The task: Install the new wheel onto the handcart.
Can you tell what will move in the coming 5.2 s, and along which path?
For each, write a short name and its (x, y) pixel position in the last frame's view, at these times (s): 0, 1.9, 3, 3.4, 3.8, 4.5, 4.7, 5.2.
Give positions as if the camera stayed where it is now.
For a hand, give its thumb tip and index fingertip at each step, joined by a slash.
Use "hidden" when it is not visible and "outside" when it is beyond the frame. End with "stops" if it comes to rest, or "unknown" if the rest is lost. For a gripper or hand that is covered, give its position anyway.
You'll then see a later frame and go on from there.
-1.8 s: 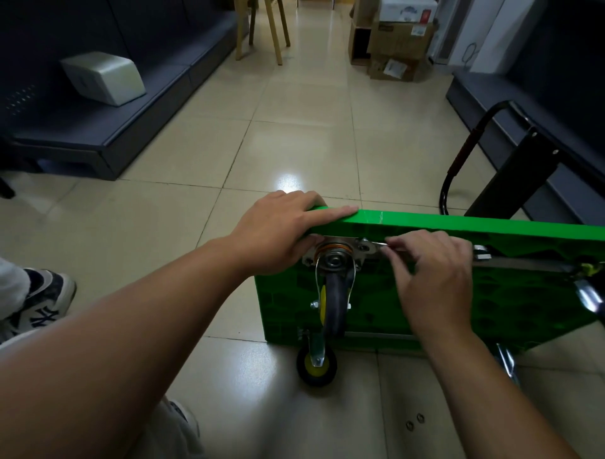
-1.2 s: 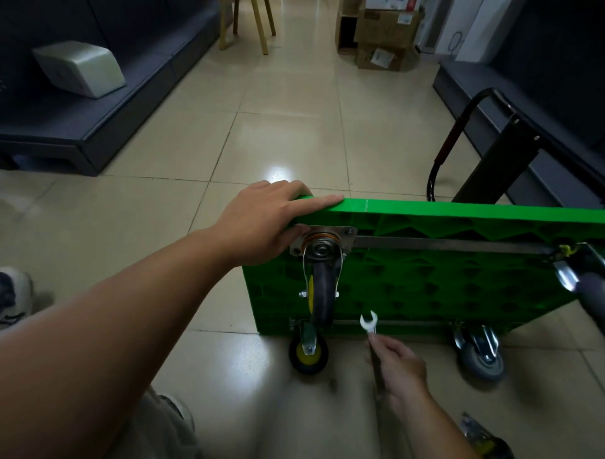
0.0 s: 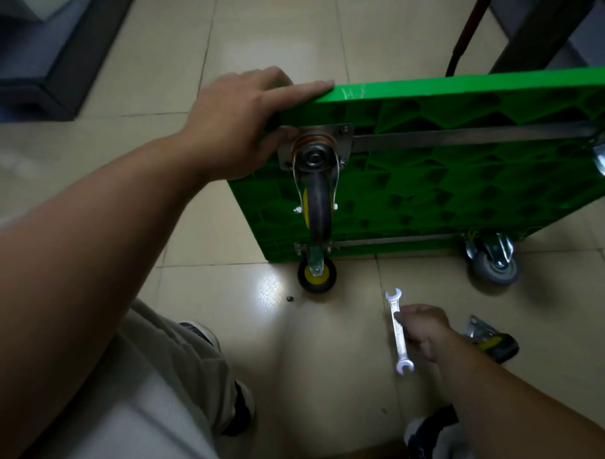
silver open-ended wrench: (399, 331) (337, 319) (337, 319) (337, 318) (337, 317) (416, 222) (394, 212) (360, 200)
small steel hex nut: (290, 299) (289, 295) (390, 305) stops
left hand: (289, 123)/(323, 70) (293, 81)/(298, 55) (300, 83)/(321, 40) (296, 88)/(319, 43) (297, 88)/(322, 40) (297, 131)/(332, 76) (298, 132)/(333, 74) (309, 119)/(335, 68)
right hand: (397, 322)/(397, 317) (290, 303)/(290, 302) (383, 309)/(389, 312) (329, 325)/(343, 319) (339, 319)/(338, 318) (405, 225)/(409, 236) (396, 216)/(387, 221) (353, 193)/(348, 204)

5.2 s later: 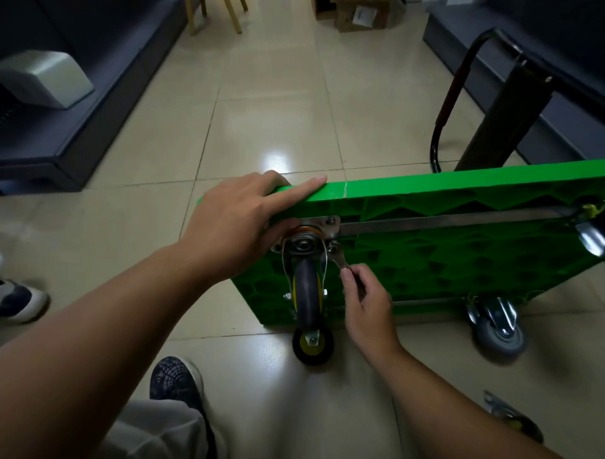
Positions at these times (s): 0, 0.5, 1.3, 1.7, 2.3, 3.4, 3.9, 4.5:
silver open-ended wrench: (352, 277) (332, 275) (336, 264) (335, 263) (335, 264) (342, 262) (357, 259) (398, 266)
left hand: (295, 215)/(318, 171) (296, 214)/(318, 170) (302, 210)/(323, 168) (303, 209)/(322, 167) (302, 210)/(321, 168) (302, 208)/(320, 166) (305, 208)/(322, 167) (308, 210)/(326, 168)
right hand: (344, 273)/(339, 285) (323, 264)/(313, 275) (333, 258)/(320, 278) (329, 262)/(324, 284) (334, 258)/(329, 284) (338, 256)/(344, 284) (347, 257)/(364, 276) (391, 269)/(414, 291)

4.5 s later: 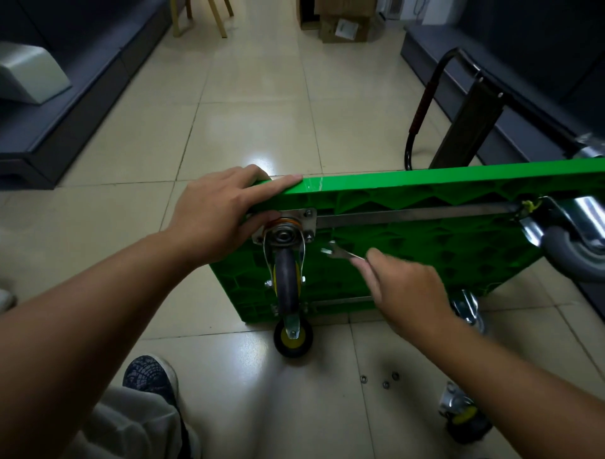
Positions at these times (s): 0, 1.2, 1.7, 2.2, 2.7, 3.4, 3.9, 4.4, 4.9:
silver open-ended wrench: (362, 260) (312, 261) (308, 259) (343, 245) (317, 267) (307, 261) (345, 246) (315, 270) (309, 263)
right hand: (354, 262)/(375, 283) (311, 254)/(302, 275) (302, 252)/(287, 266) (332, 243)/(360, 261) (316, 264)/(307, 290) (299, 254)/(283, 272) (326, 242)/(356, 263) (313, 268)/(309, 297) (303, 250)/(291, 274)

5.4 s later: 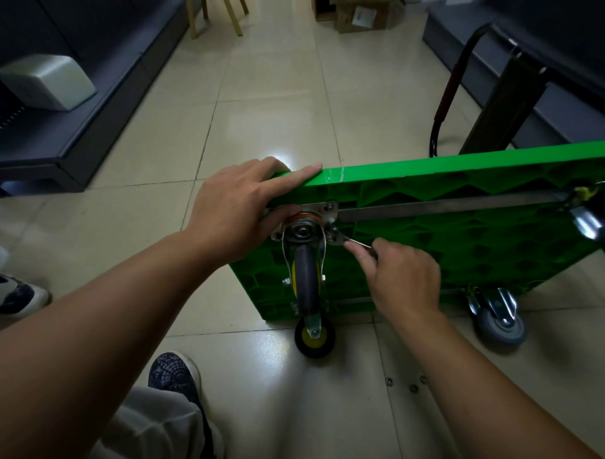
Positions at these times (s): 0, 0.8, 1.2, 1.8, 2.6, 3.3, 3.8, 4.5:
silver open-ended wrench: (364, 247) (328, 264) (365, 247) (345, 281) (329, 262) (370, 238) (333, 263) (357, 249)
left hand: (296, 200)/(313, 159) (295, 198)/(312, 159) (297, 201)/(314, 159) (281, 212)/(309, 160) (281, 209)/(308, 160) (282, 204)/(308, 156) stops
right hand: (352, 246)/(381, 272) (320, 252)/(307, 272) (348, 245)/(379, 271) (344, 275)/(332, 304) (319, 259)/(298, 265) (350, 237)/(390, 259) (332, 261)/(321, 290) (350, 249)/(372, 274)

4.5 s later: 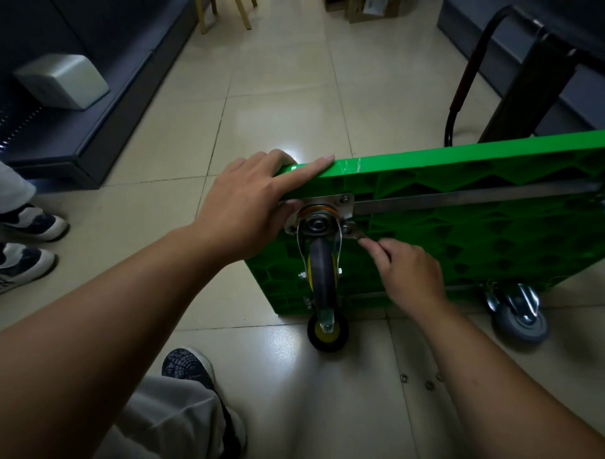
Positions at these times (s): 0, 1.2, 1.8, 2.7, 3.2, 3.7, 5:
silver open-ended wrench: (372, 243) (349, 249) (397, 250) (343, 254) (355, 246) (376, 255) (398, 257)
right hand: (365, 244)/(387, 269) (346, 242)/(337, 272) (388, 247)/(400, 281) (335, 249)/(314, 263) (351, 241)/(365, 271) (374, 254)/(378, 290) (396, 252)/(394, 286)

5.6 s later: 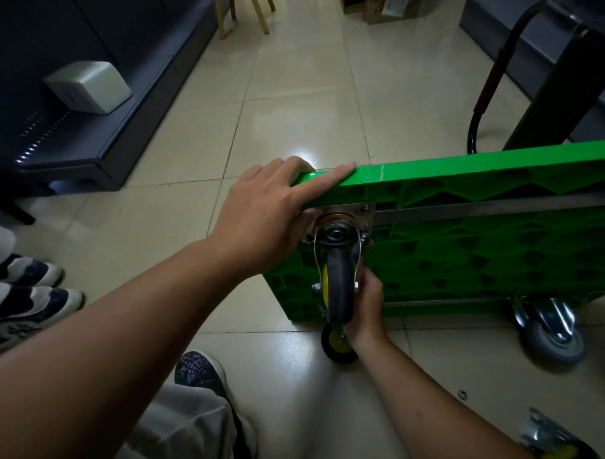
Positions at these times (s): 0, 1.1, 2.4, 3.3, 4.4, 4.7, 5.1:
silver open-ended wrench: (361, 263) (361, 261) (363, 268) (390, 272) (429, 265) (373, 287) (364, 269)
right hand: (350, 255)/(333, 266) (348, 248)/(334, 278) (363, 267)/(361, 275) (389, 273)/(388, 281) (423, 260)/(426, 266) (375, 287)/(367, 295) (364, 270)/(361, 278)

